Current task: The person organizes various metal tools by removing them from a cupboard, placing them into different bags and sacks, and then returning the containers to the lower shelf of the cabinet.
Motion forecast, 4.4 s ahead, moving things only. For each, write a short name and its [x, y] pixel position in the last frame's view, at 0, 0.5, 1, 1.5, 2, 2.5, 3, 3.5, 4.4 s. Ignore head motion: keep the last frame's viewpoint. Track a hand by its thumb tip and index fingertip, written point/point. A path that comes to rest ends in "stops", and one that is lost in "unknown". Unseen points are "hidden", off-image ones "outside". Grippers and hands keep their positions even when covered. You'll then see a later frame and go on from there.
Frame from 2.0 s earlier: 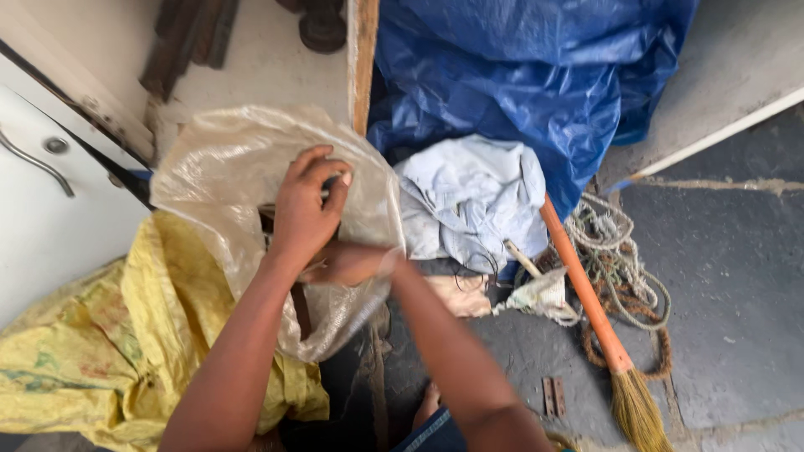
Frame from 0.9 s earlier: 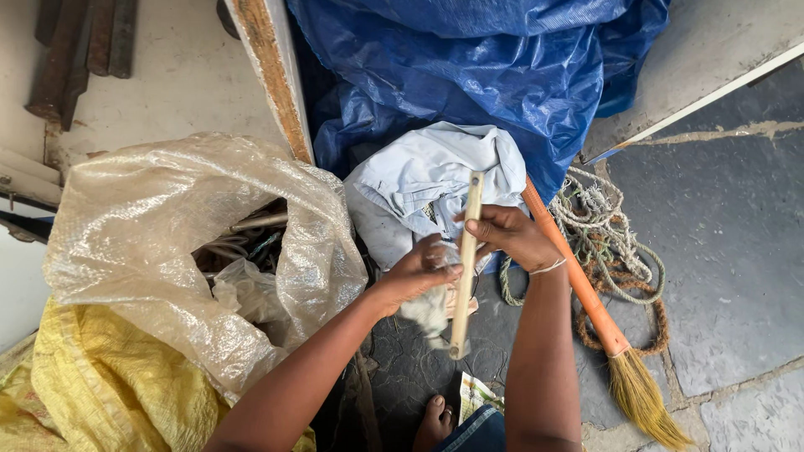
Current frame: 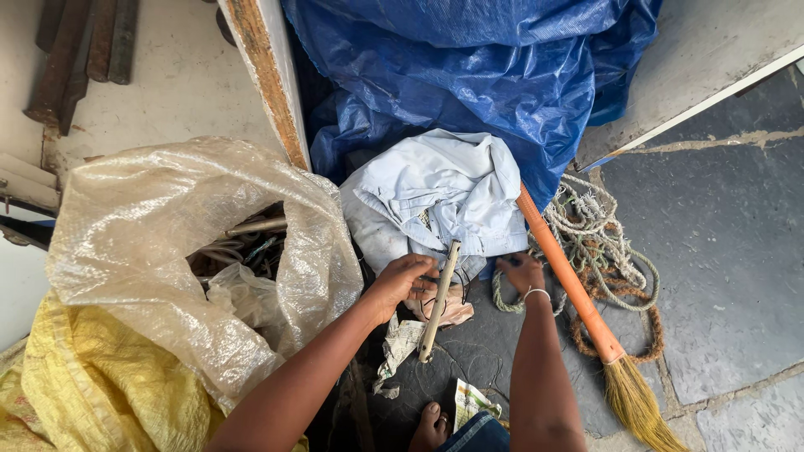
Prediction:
cream plastic pipe: [440, 301] [445, 307] [444, 300] [432, 285] [425, 276] [448, 260] [417, 305] [246, 266] [239, 258]
thin black cord: [440, 289] [445, 271] [441, 295] [445, 302] [450, 281] [451, 290] [442, 309] [433, 328] [433, 328]
rusty metal hinge: [563, 403] [563, 403] [563, 403] hidden hidden hidden hidden [492, 293] [499, 307]
crumpled newspaper scrap: [400, 345] [408, 346] [406, 346] [384, 305] [390, 324] [399, 319] [377, 324] stops
left hand: [430, 263]/[435, 266] [414, 232]/[427, 241] [434, 278]/[430, 258] [450, 291]/[443, 288] [447, 263]/[440, 281] [456, 271]/[434, 251] [447, 277]/[429, 283] [260, 225]/[233, 219] [457, 353]/[470, 332]
right hand: [499, 262]/[513, 256] [475, 235]/[466, 243] [441, 261]/[465, 259] [467, 240]/[469, 245] [568, 341]/[567, 372] [502, 286]/[508, 285] [495, 284]/[521, 286] [509, 288]/[521, 290] [497, 291]/[521, 286]

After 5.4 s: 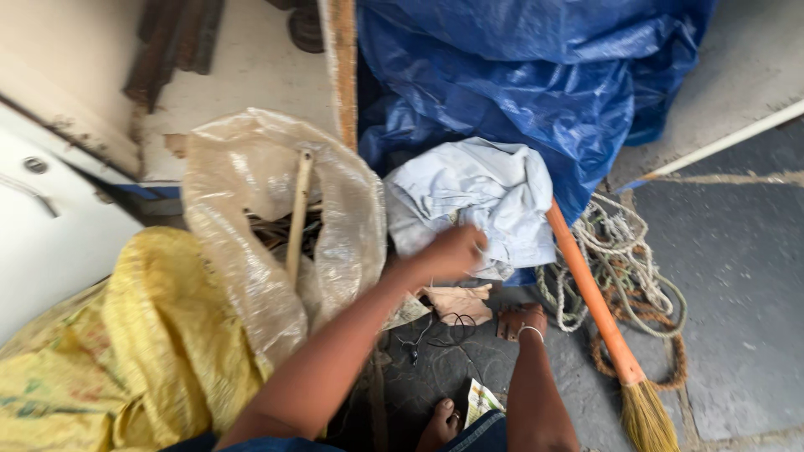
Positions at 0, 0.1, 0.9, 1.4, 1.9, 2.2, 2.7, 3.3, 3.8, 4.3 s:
translucent beige plastic sack: [283, 232] [283, 232] [280, 268] [288, 262] [307, 232] [310, 248] [293, 251] [277, 255] [323, 254] [305, 282]
cream plastic pipe: [298, 220] [298, 220] [298, 220] [298, 220] [298, 220] [298, 220] [327, 200] [280, 254] hidden hidden
rusty metal hinge: [505, 326] [504, 327] [299, 239] hidden hidden hidden hidden hidden hidden hidden
left hand: [477, 260]/[483, 250] [408, 223]/[412, 219] [279, 152]/[258, 118] [222, 182]/[198, 159] [162, 134]/[175, 114] [219, 175]/[161, 141] [211, 174]/[213, 139] [148, 162]/[154, 115] [251, 226]/[243, 152] [372, 253]/[370, 244]
right hand: [496, 313]/[525, 306] [493, 315]/[519, 308] [339, 226]/[346, 204] [328, 226]/[354, 200] [467, 166]/[463, 157] [447, 166]/[492, 135] [338, 263]/[313, 227] [445, 191]/[437, 182] [387, 229]/[378, 224] [343, 228]/[338, 220]

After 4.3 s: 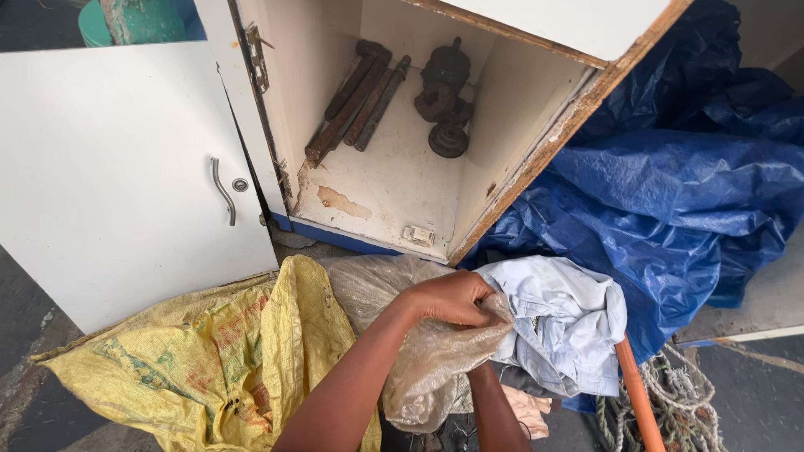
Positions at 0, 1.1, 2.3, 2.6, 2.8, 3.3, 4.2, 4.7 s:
translucent beige plastic sack: [421, 336] [491, 351] [451, 349] [445, 342] [443, 336] [394, 298] [409, 315] [414, 326]
thin black cord: [509, 446] [509, 446] [509, 446] [509, 446] [519, 429] [535, 404] [497, 320] [497, 291]
left hand: [498, 329]/[488, 320] [448, 404]/[469, 301] [481, 371]/[449, 294] [475, 349]/[435, 288] [460, 321]/[415, 273] [423, 264]/[381, 238] [450, 291]/[416, 272] [452, 305]/[428, 290]
right hand: [451, 299]/[443, 289] [530, 301]/[522, 289] [411, 329]/[421, 303] [421, 326]/[428, 308] [450, 329]/[447, 309] [515, 333]/[525, 345] [503, 274]/[499, 279] [470, 219]/[459, 248]

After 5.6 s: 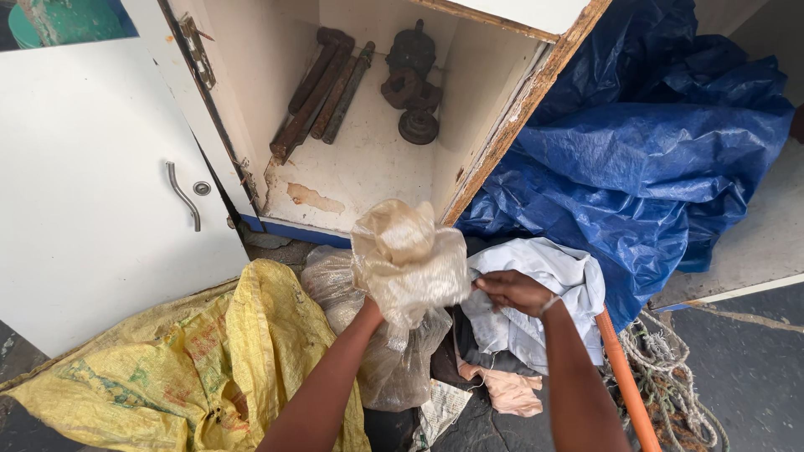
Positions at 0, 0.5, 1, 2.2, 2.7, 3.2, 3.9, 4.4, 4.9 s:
translucent beige plastic sack: [392, 308] [401, 308] [382, 326] [372, 351] stops
thin black cord: [472, 279] [415, 311] [425, 289] [398, 318] [399, 303] [403, 294] [416, 290] [386, 286] [398, 281]
left hand: [422, 282]/[401, 267] [436, 274]/[418, 247] [419, 302]/[427, 270] [390, 299]/[388, 295] [387, 294]/[385, 289] [400, 273]/[397, 282] [387, 278]/[389, 292] [390, 266]/[382, 276] [400, 267]/[397, 278]
right hand: [479, 284]/[472, 289] [412, 343]/[428, 342] [409, 251]/[409, 262] [397, 289]/[400, 292] [403, 281]/[404, 289] [411, 263]/[412, 257] [416, 259]/[415, 263] [392, 293]/[400, 285] [422, 257]/[440, 286]

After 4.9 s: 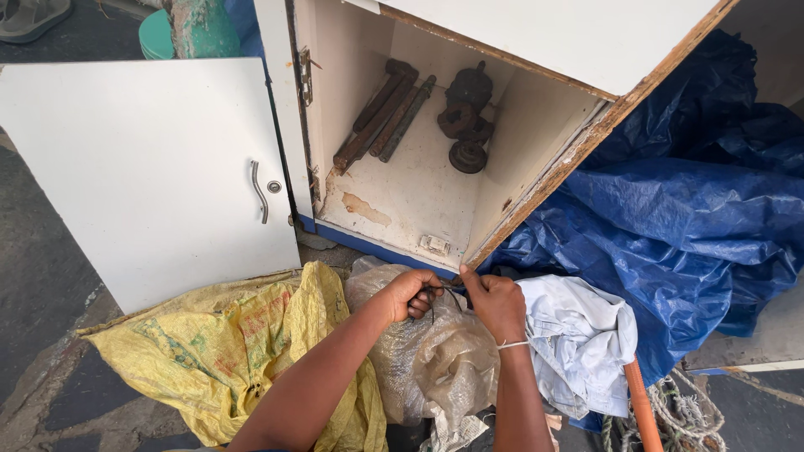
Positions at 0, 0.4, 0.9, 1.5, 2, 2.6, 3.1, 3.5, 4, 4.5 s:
translucent beige plastic sack: [421, 349] [421, 349] [421, 349] [421, 349] [446, 339] [451, 321] [439, 342] stops
thin black cord: [437, 294] [449, 297] [419, 311] [437, 309] hidden hidden [441, 323] [456, 313] [462, 302] [456, 315]
left hand: [437, 282]/[434, 292] [436, 296]/[441, 300] [406, 308]/[408, 307] [433, 301]/[418, 295] [475, 325]/[471, 321] [456, 261]/[462, 263] [462, 288]/[458, 294] [442, 288]/[442, 302] [459, 287]/[459, 311] [449, 282]/[445, 304]
right hand: [463, 275]/[476, 305] [496, 264]/[490, 289] [543, 291]/[543, 309] [558, 302]/[559, 321] [563, 305]/[550, 318] [440, 376]/[448, 385] [440, 321]/[430, 327] [462, 282]/[454, 291] [470, 276]/[464, 290] [461, 292]/[454, 294]

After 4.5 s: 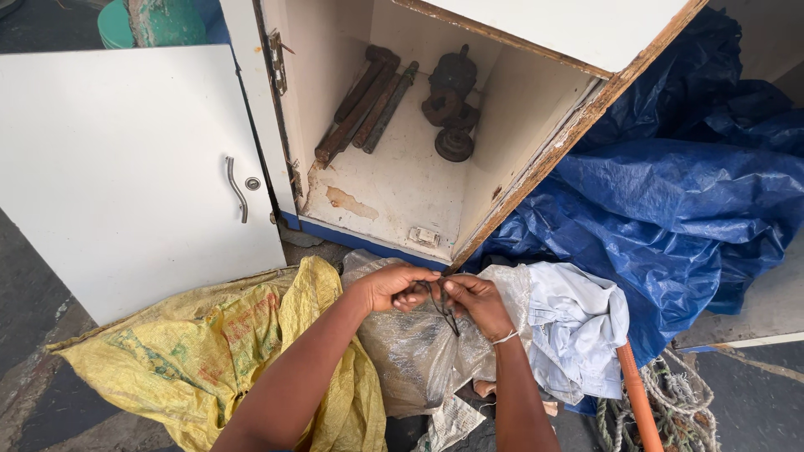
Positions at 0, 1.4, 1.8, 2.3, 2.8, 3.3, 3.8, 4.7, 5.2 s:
translucent beige plastic sack: [427, 339] [427, 339] [427, 339] [427, 339] [427, 339] [427, 339] [427, 339] [414, 335] [405, 330]
thin black cord: [446, 308] [446, 305] [455, 305] [464, 314] [476, 322] [470, 323] [451, 322] stops
left hand: [437, 274]/[434, 297] [441, 272]/[446, 278] [447, 280]/[449, 295] [436, 321]/[428, 318] [450, 338]/[434, 347] [453, 313]/[423, 317] [465, 306]/[461, 278] [345, 265]/[344, 280] [344, 267]/[349, 280]
right hand: [450, 284]/[444, 286] [445, 285]/[446, 272] [480, 263]/[471, 272] [534, 267]/[522, 276] [538, 264]/[525, 273] [520, 277]/[508, 286] [509, 292]/[512, 301] [471, 357]/[474, 322] [431, 317]/[428, 302]

